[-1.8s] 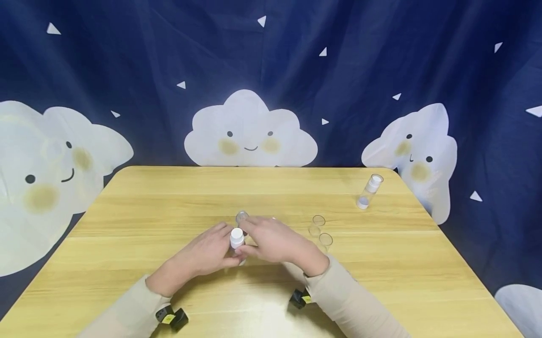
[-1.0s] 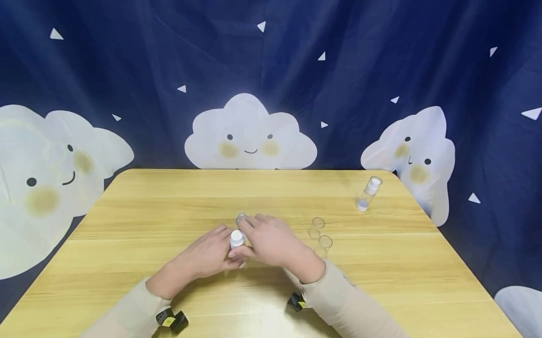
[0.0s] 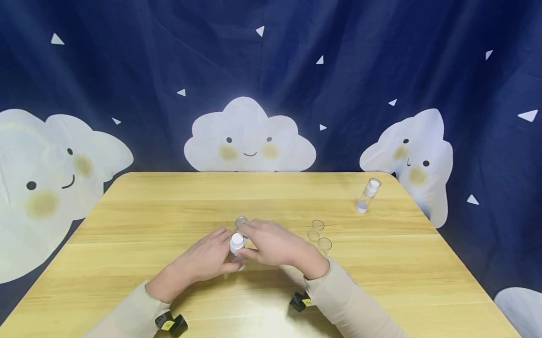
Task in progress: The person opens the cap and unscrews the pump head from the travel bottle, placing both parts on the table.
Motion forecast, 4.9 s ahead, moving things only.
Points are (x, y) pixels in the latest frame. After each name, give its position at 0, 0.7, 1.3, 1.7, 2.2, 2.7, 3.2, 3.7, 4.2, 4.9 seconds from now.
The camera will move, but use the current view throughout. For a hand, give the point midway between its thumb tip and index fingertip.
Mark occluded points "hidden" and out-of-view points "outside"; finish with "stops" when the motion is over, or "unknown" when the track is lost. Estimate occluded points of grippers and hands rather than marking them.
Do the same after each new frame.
white pump head: (237, 241) (236, 242) (236, 242) (238, 238) (245, 233) (261, 234) (272, 237) (277, 245) (280, 250) (279, 254)
right hand: (233, 243) (231, 245) (231, 244) (232, 242) (244, 241) (260, 243) (272, 245) (277, 248) (279, 251) (279, 260)

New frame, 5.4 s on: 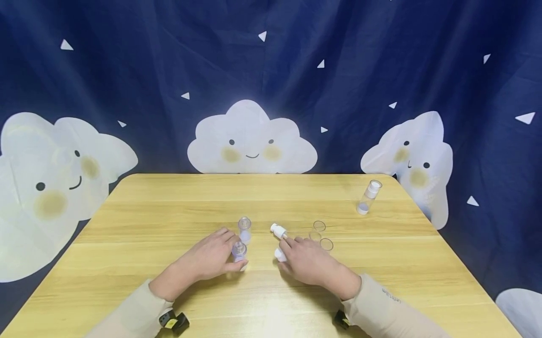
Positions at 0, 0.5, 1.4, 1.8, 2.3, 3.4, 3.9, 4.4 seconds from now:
left hand: (241, 254) (241, 254) (241, 253) (241, 253) (239, 255) (238, 255) (240, 248) (247, 243)
right hand: (281, 260) (282, 259) (283, 262) (284, 262) (284, 260) (303, 231) (339, 218) (363, 208)

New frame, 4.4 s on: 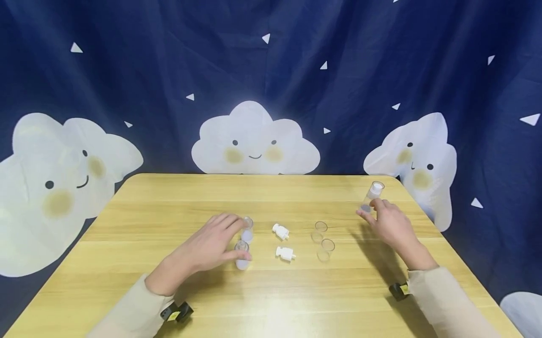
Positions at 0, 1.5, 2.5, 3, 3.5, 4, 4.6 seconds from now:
capped clear travel pump bottle: (372, 197) (372, 199) (372, 206) (373, 208) (373, 218) (373, 228) (370, 236)
left hand: (249, 242) (298, 245) (333, 249) (342, 239) (348, 237) (354, 238) (362, 243)
right hand: (365, 209) (373, 200) (372, 206) (372, 209) (372, 220) (372, 232) (366, 239)

